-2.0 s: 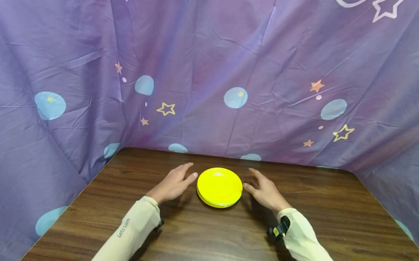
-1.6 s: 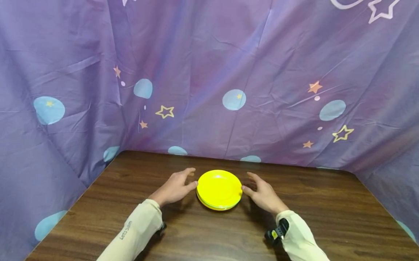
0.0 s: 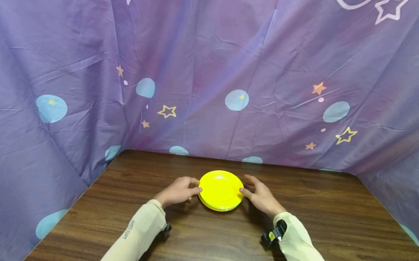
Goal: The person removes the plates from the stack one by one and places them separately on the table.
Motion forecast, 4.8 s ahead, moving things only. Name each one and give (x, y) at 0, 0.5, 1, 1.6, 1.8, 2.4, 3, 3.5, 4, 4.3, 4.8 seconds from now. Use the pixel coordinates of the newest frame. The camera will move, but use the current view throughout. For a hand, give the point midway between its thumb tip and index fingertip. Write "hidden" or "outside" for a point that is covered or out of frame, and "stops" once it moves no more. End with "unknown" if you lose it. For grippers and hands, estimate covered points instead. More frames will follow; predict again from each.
yellow plastic plate: (221, 189) (222, 189) (222, 188) (226, 189) (228, 189) (229, 190) (238, 189) (245, 186) (256, 183) (264, 180) (264, 181)
right hand: (247, 181) (246, 181) (246, 182) (246, 182) (246, 182) (247, 185) (256, 183) (263, 183) (273, 183) (280, 183) (279, 184)

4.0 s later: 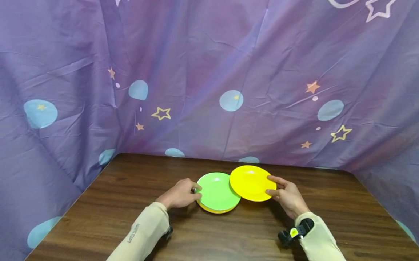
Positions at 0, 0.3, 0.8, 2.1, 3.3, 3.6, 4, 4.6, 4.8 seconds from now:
right hand: (270, 182) (277, 182) (276, 183) (276, 183) (281, 181) (281, 178) (276, 176) (258, 178) (253, 180)

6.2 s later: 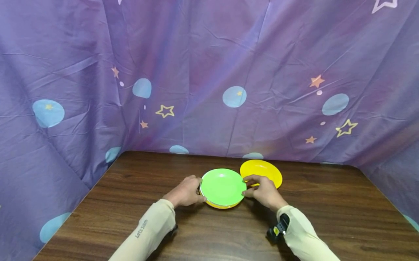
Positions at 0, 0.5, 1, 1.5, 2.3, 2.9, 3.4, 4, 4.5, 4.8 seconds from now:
green plastic plate: (223, 187) (225, 187) (227, 187) (229, 188) (234, 190) (236, 190) (239, 190) (249, 188) (261, 182) (271, 180)
right hand: (248, 186) (247, 186) (246, 187) (246, 188) (246, 188) (248, 187) (251, 186) (262, 183) (274, 179) (283, 178)

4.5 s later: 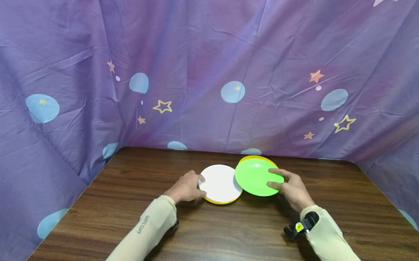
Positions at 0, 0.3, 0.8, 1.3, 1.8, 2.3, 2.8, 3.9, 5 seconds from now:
green plastic plate: (259, 178) (269, 175) (281, 173) (292, 171) (301, 171) stops
right hand: (272, 175) (281, 174) (293, 173) (305, 173) (315, 174) (318, 175) (317, 175) (322, 177) (328, 175)

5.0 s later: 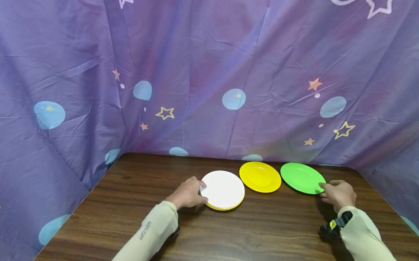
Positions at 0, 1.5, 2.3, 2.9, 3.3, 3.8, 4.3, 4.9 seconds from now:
right hand: (329, 181) (287, 176) (265, 187) (251, 187) (250, 186) (248, 189) stops

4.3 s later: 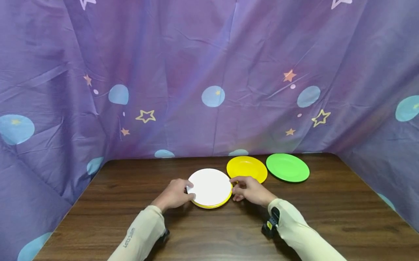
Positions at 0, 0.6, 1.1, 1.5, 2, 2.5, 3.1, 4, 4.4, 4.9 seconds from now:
white plastic plate: (209, 187) (205, 187) (203, 187) (202, 188) (199, 189) (198, 189) (192, 191) (188, 187) (181, 180) (172, 177)
left hand: (200, 190) (200, 189) (198, 191) (196, 190) (194, 192) (191, 190) (185, 193) (182, 190) (177, 186) (168, 183)

